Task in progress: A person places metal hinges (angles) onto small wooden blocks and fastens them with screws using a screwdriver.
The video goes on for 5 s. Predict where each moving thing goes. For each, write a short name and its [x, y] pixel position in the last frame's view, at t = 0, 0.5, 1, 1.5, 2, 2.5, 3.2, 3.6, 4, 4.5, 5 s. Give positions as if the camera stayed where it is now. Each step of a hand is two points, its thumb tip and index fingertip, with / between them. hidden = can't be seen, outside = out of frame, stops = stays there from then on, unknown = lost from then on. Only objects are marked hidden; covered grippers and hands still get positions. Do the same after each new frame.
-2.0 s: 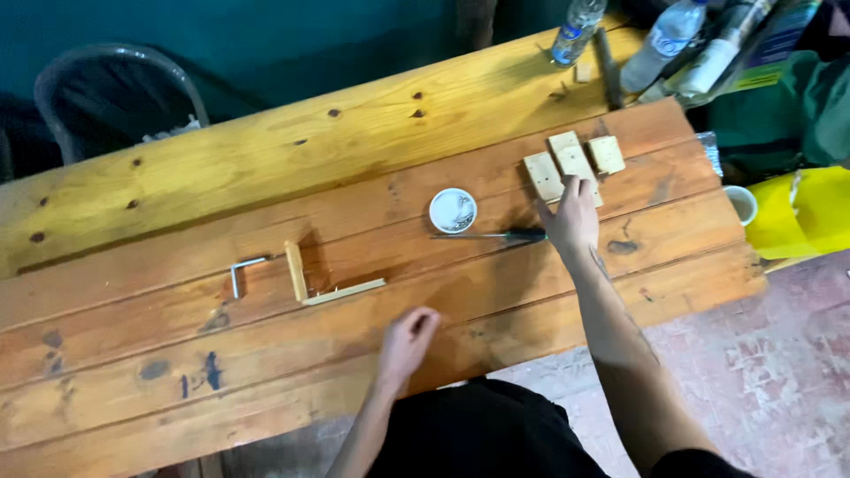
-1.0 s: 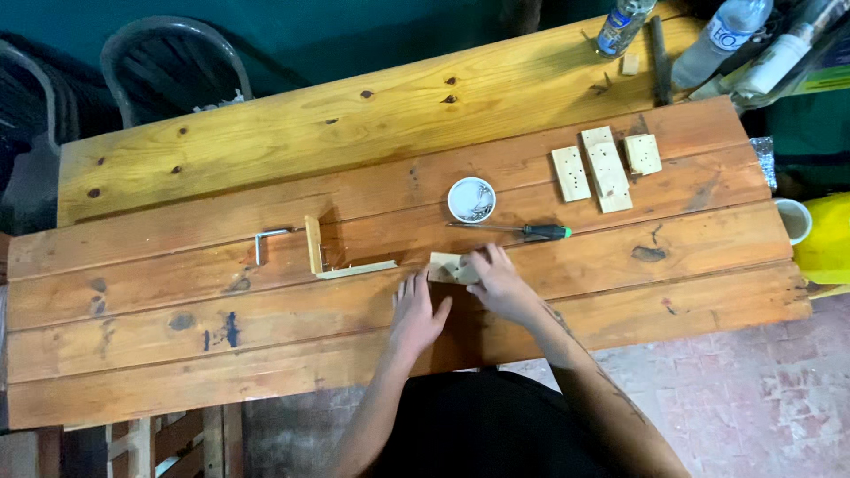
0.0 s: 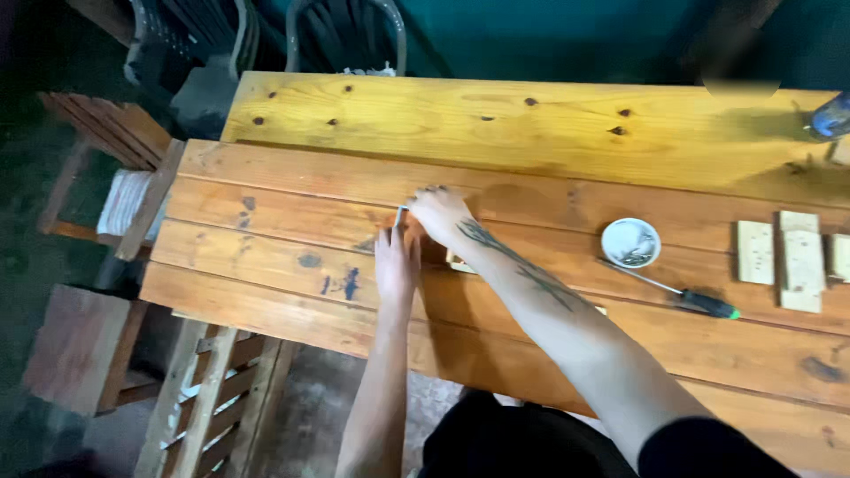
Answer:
small drilled wooden block: [600, 312] [600, 312] [600, 312] [600, 312] [600, 312] [587, 309] [579, 305] stops
metal angle bracket: [400, 214] [403, 213] [508, 277] [580, 324] [566, 314] [573, 316] [571, 311] [569, 311] stops
left hand: [421, 241]/[407, 232] [400, 239]/[392, 221] [481, 286]/[488, 271] [548, 328]/[556, 312] [556, 320]/[554, 300] [558, 319]/[557, 302] [558, 314]/[548, 298] [573, 339]/[569, 314] [576, 338]/[568, 320] [569, 334]/[566, 316] [559, 329]/[564, 318]
right hand: [412, 215]/[415, 208] [420, 212]/[423, 221] [524, 278]/[522, 272] [586, 332]/[588, 327] [575, 323]/[577, 319] [582, 326]/[583, 320] [579, 327]/[585, 320] [578, 328]/[585, 319] [620, 271]/[624, 267] [626, 250]/[622, 251] [634, 246]/[628, 247]

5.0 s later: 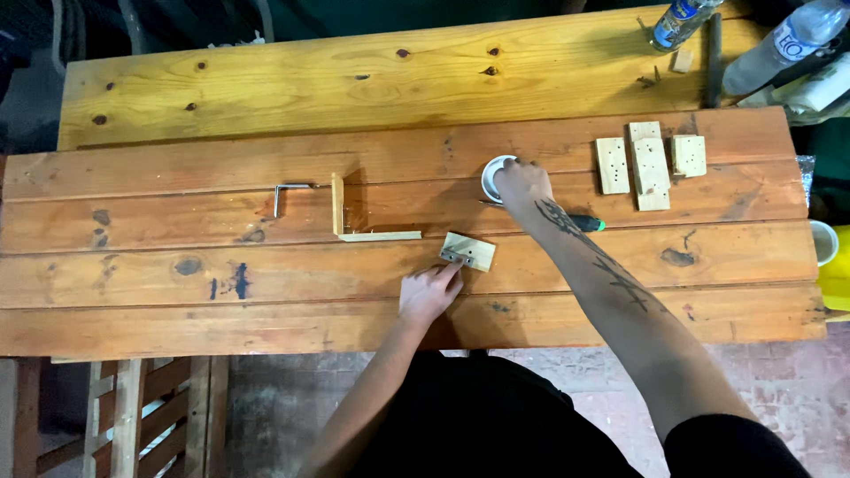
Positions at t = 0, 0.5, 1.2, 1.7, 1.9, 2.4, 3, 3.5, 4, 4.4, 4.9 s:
metal angle bracket: [456, 256] [456, 256] [456, 239] stops
screwdriver with black and green handle: [583, 223] [583, 223] [583, 223] [583, 223] [583, 223] [583, 223] [583, 223] [583, 223] [570, 231] [578, 235] [505, 238]
small metal screw: hidden hidden [483, 239] [486, 242] [479, 241] [468, 251] stops
left hand: [458, 276]/[460, 265] [459, 279]/[460, 266] [463, 259]/[461, 253] [462, 257]/[464, 246] [463, 259]/[462, 248] stops
right hand: [511, 183]/[508, 186] [486, 239]/[487, 236] [487, 237]/[485, 234] [489, 240]/[482, 237] [486, 243]/[479, 239] [476, 252]/[471, 250] [463, 255]/[464, 250] [465, 255]/[467, 251] [564, 244]/[570, 219] [562, 239]/[578, 219] [492, 244]/[497, 227]

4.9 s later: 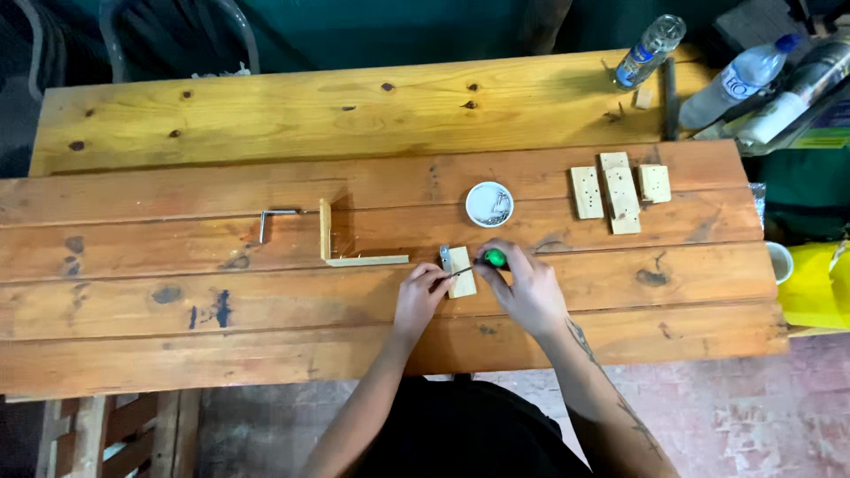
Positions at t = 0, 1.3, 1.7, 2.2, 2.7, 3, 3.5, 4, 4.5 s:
right hand: [478, 266]/[484, 249] [474, 270]/[472, 243] [482, 251]/[497, 241] [478, 243]/[515, 258] [482, 275]/[473, 256] [465, 266]/[495, 260] [457, 264]/[485, 262] [469, 274]/[493, 263] [475, 269]/[492, 260]

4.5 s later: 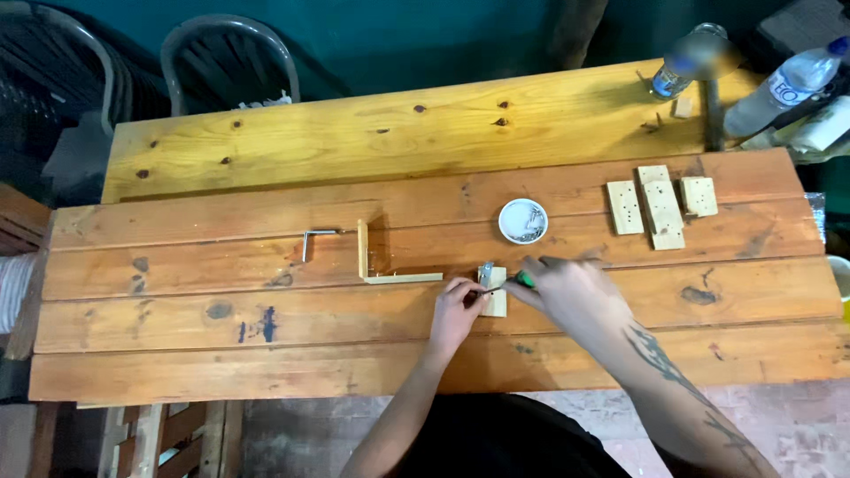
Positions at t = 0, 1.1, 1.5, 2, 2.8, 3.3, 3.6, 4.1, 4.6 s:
screwdriver with black and green handle: [523, 279] [522, 282] [519, 295] [549, 289] [607, 264] stops
left hand: [484, 298]/[484, 291] [481, 298]/[481, 292] [482, 298]/[483, 293] [484, 300]/[485, 294] [496, 302]/[485, 284] [495, 299]/[464, 255] [493, 303]/[471, 258] stops
right hand: [512, 286]/[530, 277] [512, 290]/[528, 281] [516, 303]/[520, 287] [528, 290]/[550, 284] [514, 277]/[518, 257] [482, 268]/[484, 266] [484, 271]/[485, 263] [531, 233]/[529, 229] [509, 245]/[505, 243]

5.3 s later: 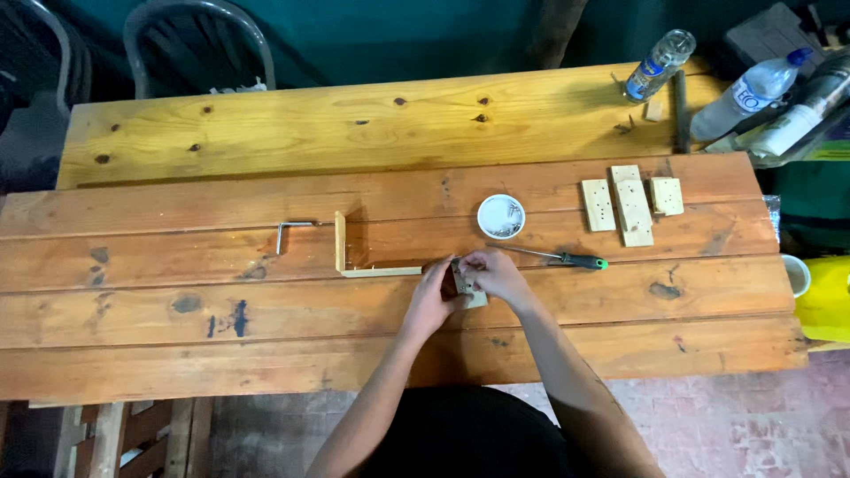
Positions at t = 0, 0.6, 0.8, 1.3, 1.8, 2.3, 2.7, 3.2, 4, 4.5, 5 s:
screwdriver with black and green handle: [578, 260] [578, 260] [578, 260] [578, 260] [578, 260] [578, 260] [578, 260] [578, 260] [557, 266] [499, 258] [472, 262]
left hand: [469, 301]/[455, 255] [469, 300]/[455, 253] [471, 299]/[454, 253] [470, 298]/[453, 253] [470, 300]/[454, 254] [465, 295]/[451, 252] [453, 281]/[456, 266] [455, 275]/[457, 271] stops
right hand: [464, 272]/[461, 269] [464, 265]/[462, 266] [469, 266]/[465, 265] [467, 265]/[464, 264] [464, 268]/[463, 267] [460, 267]/[463, 264] [462, 268]/[464, 266] [471, 269]/[473, 265] [555, 271]/[561, 255] [484, 262]/[489, 248] [481, 269]/[472, 250]

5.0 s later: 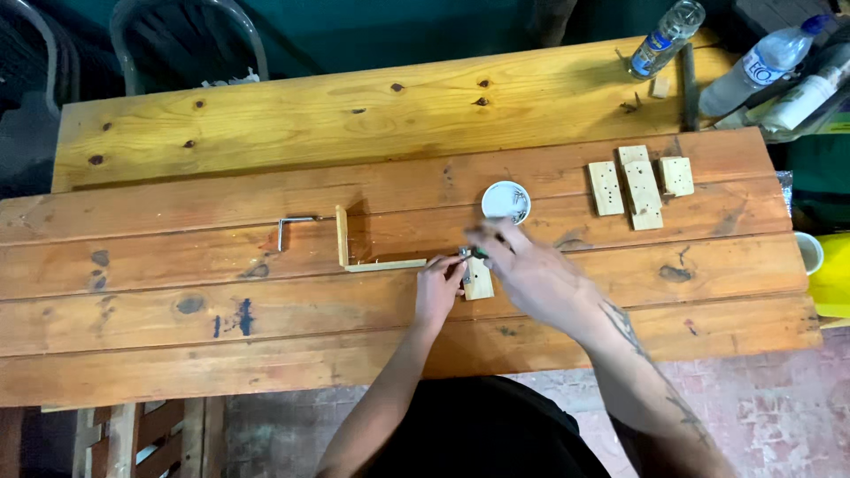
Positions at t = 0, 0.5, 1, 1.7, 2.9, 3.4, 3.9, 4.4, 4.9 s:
small drilled wooden block: [478, 278] [478, 276] [478, 277] [479, 275] [478, 276] [478, 273] [475, 282] [476, 274] [499, 305]
metal angle bracket: [466, 264] [465, 263] [463, 261] [466, 263] [464, 262] [465, 262] [466, 260] [467, 258] [498, 289]
screwdriver with black and green handle: [481, 251] [485, 251] [484, 248] [504, 244] [469, 248] [470, 246] [521, 246] [571, 245] [651, 288]
left hand: [465, 264]/[465, 258] [462, 266]/[464, 258] [461, 264]/[464, 257] [463, 264]/[464, 257] [463, 262]/[461, 259] [462, 263]/[461, 258] [463, 262]/[462, 262] [468, 262]/[464, 256] [502, 290]/[508, 285]
right hand: [491, 258]/[480, 239] [479, 256]/[493, 242] [472, 258]/[485, 232] [484, 252]/[512, 244] [499, 243]/[485, 246] [501, 243]/[483, 245] [478, 244]/[473, 251] [553, 260]/[561, 252] [642, 291]/[656, 283]

